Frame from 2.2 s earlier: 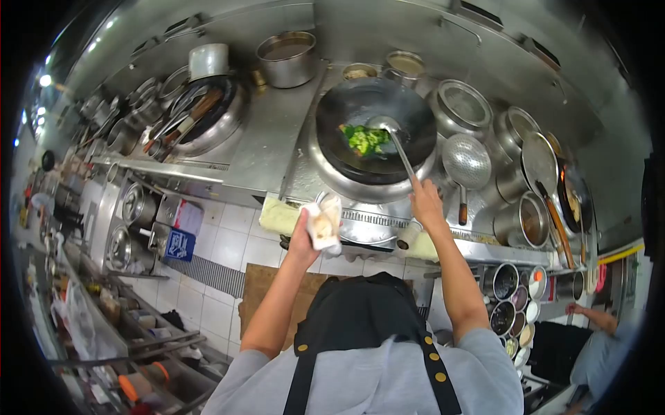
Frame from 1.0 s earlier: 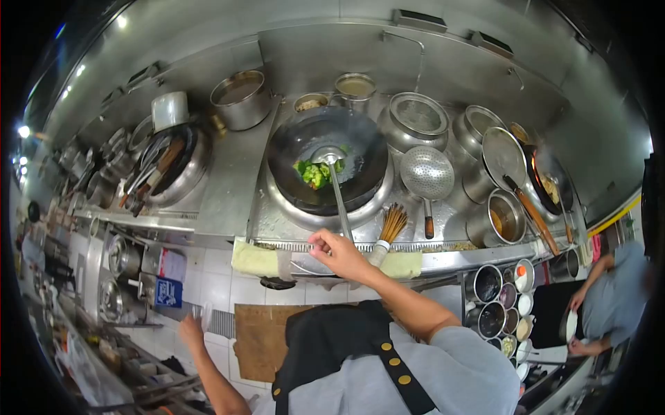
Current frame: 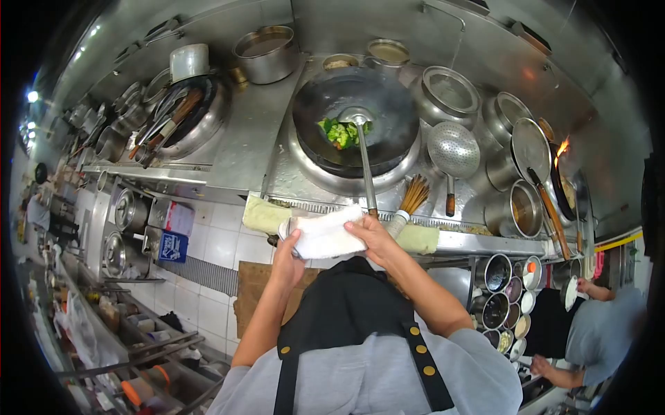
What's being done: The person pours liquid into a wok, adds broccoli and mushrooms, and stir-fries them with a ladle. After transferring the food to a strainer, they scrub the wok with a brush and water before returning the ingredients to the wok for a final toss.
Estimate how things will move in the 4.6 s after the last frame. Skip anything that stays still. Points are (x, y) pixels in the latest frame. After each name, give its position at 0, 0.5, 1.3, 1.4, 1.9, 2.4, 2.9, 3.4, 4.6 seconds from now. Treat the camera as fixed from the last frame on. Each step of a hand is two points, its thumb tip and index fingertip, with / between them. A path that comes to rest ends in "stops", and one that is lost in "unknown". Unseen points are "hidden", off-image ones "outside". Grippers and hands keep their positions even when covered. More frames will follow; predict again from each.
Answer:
black wok: (355, 120) (355, 120) (356, 119) (355, 124) (353, 140) (352, 126) (350, 119) (347, 126) (339, 125)
long steel ladle: (366, 163) (366, 163) (365, 150) (363, 155) (394, 154) (379, 155) (380, 149) (365, 170) (379, 174)
white cloth: (324, 234) (316, 219) (328, 164) (331, 169) (327, 212) (326, 181) (325, 163) (324, 166) (309, 173)
broccoli pieces: (341, 133) (341, 133) (341, 133) (344, 132) (360, 105) (359, 116) (356, 122) (351, 128) (350, 117)
left hand: (298, 228)/(303, 217) (321, 212)/(307, 192) (333, 154)/(331, 155) (335, 158)/(333, 158) (331, 202)/(333, 202) (329, 175)/(330, 168) (327, 147)/(329, 151) (327, 154)/(329, 153) (312, 164)/(312, 159)
right hand: (346, 221)/(340, 216) (330, 228)/(319, 209) (371, 209)/(372, 205) (383, 213)/(386, 210) (419, 198)/(422, 180) (400, 192)/(404, 175) (381, 192)/(395, 178) (399, 219)/(403, 199) (364, 203)/(370, 206)

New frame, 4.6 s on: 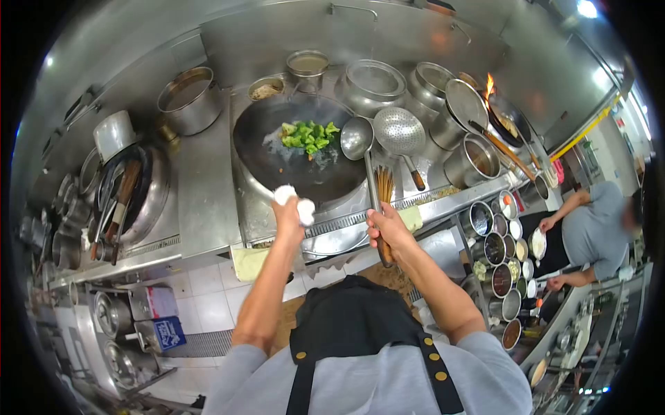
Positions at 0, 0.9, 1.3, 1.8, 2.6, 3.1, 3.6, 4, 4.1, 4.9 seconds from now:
black wok: (302, 147) (307, 163) (402, 217) (498, 340) (515, 388) (529, 381) (551, 387) (552, 386) (554, 386) (553, 373)
long steel ladle: (370, 178) (357, 239) (460, 330) outside outside outside (538, 413) outside stops
white cloth: (295, 203) (292, 241) (360, 300) (464, 387) (505, 387) (521, 386) (543, 392) (549, 386) (550, 387) (548, 380)
broccoli pieces: (309, 136) (326, 181) (451, 244) (522, 368) outside (526, 411) stops
left hand: (294, 194)/(291, 189) (296, 233)/(295, 230) (372, 289)/(373, 288) (472, 384)/(472, 382) (508, 390)/(509, 387) (524, 386)/(525, 384) (547, 391)/(547, 391) (552, 387)/(553, 385) (553, 387)/(554, 387) (553, 377)/(553, 380)
right hand: (368, 209)/(373, 210) (375, 295)/(368, 275) (448, 374)/(447, 351) outside outside outside outside outside outside outside

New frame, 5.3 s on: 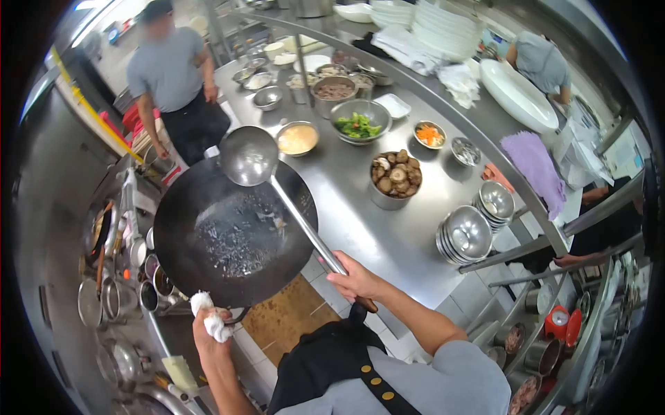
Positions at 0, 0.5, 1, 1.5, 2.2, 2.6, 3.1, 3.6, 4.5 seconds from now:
black wok: (235, 230) (159, 357) outside stops
long steel ladle: (297, 216) (178, 341) (124, 386) (107, 372) (114, 401) (119, 394) (139, 363) (114, 357) (115, 400)
white cloth: (211, 316) (201, 412) outside outside outside outside outside outside outside
left hand: (210, 305)/(206, 305) outside outside outside outside outside outside outside outside
right hand: (328, 275)/(322, 259) (214, 377)/(210, 362) (143, 402)/(140, 394) (114, 380)/(113, 376) (112, 399)/(114, 404) (137, 405)/(128, 394) (157, 365)/(144, 358) (123, 364)/(118, 355) (110, 398)/(114, 403)

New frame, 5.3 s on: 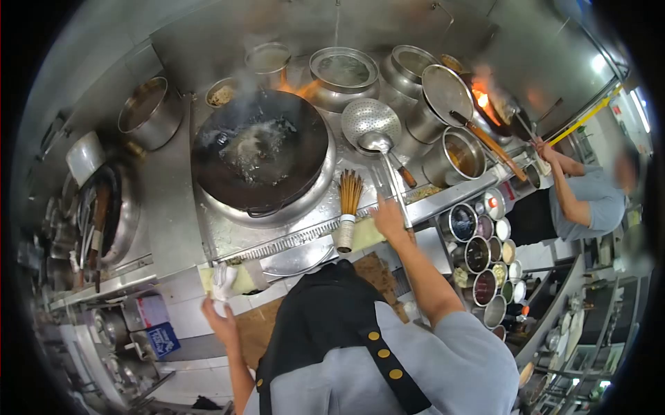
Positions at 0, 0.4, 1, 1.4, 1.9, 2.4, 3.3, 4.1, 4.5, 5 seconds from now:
black wok: (260, 150) (260, 150) (260, 150) (260, 150) (260, 150) (260, 150) (260, 150) (259, 150) (261, 163) (275, 138)
bamboo wok brush: (348, 210) (371, 195) (357, 149) (241, 149) (244, 162) (266, 146) (263, 117) (317, 123) (287, 218) (333, 199)
left hand: (226, 304)/(210, 291) (266, 298)/(258, 282) (265, 313)/(259, 304) (272, 221)/(266, 208) (275, 241)/(268, 222) (282, 229)/(277, 209) (275, 237)/(271, 215) (281, 211)/(278, 202) (282, 243)/(277, 247) (297, 170)/(288, 181)
right hand: (375, 212)/(381, 194) (378, 210)/(382, 193) (350, 181)/(369, 147) (254, 156)/(249, 136) (255, 168)/(245, 150) (273, 151)/(272, 137) (270, 137)/(269, 113) (337, 134)/(330, 107) (307, 223)/(297, 200) (352, 200)/(335, 188)

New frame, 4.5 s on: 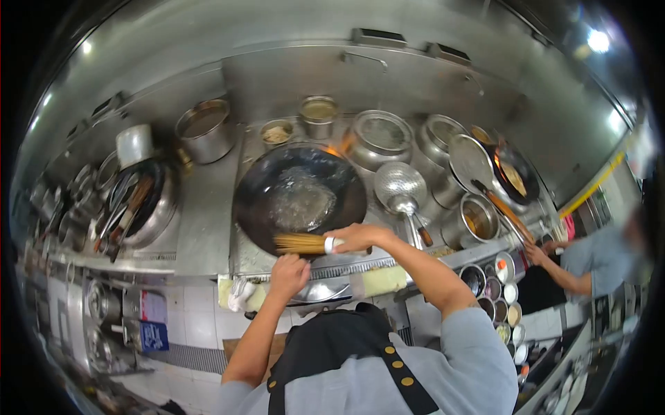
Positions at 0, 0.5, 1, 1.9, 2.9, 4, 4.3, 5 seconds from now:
black wok: (300, 200) (318, 180) (301, 228) (301, 189) stops
long steel ladle: (416, 237) (416, 237) (416, 237) (404, 164) (393, 192) (408, 230) (411, 238) (411, 238)
bamboo wok brush: (317, 245) (359, 236) (382, 217) (368, 257) (368, 257) (412, 239) (378, 241) (288, 205)
left hand: (309, 264)/(304, 266) (337, 201)/(329, 206) (307, 262)/(299, 275) (281, 284)/(275, 268) (317, 255)/(310, 234) (300, 271)/(295, 251) (290, 288)/(284, 270) (307, 238)/(305, 234)
right hand: (334, 250)/(328, 232) (374, 236)/(362, 227) (382, 219)/(382, 222) (406, 184)/(408, 186) (415, 233)/(413, 218) (403, 262)/(410, 246) (370, 249)/(378, 241) (304, 217)/(299, 196)

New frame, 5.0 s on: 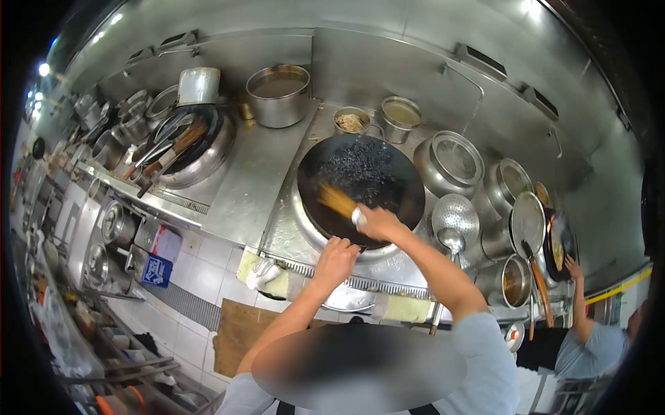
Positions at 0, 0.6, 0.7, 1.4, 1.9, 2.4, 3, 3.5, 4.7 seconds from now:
black wok: (361, 190) (362, 191) (359, 190) (360, 191) (364, 190) (364, 190) (356, 206) (374, 203) (375, 215)
bamboo wok brush: (347, 207) (375, 191) (370, 178) (401, 184) (355, 162) (427, 193) (389, 228) (395, 204) (392, 203)
left hand: (357, 252)/(357, 247) (362, 249)/(356, 250) (363, 250)/(357, 251) (360, 248)/(351, 251) (353, 257)/(353, 243) (336, 250)/(336, 241) (311, 220)/(317, 238) (369, 238)/(363, 255) (374, 242)/(365, 260)
right hand: (360, 227)/(361, 202) (381, 201)/(384, 186) (375, 197)/(380, 180) (405, 204)/(403, 182) (345, 179)/(361, 163) (443, 226)/(444, 198) (402, 264)/(412, 233) (382, 215)/(391, 205) (383, 206)/(397, 200)

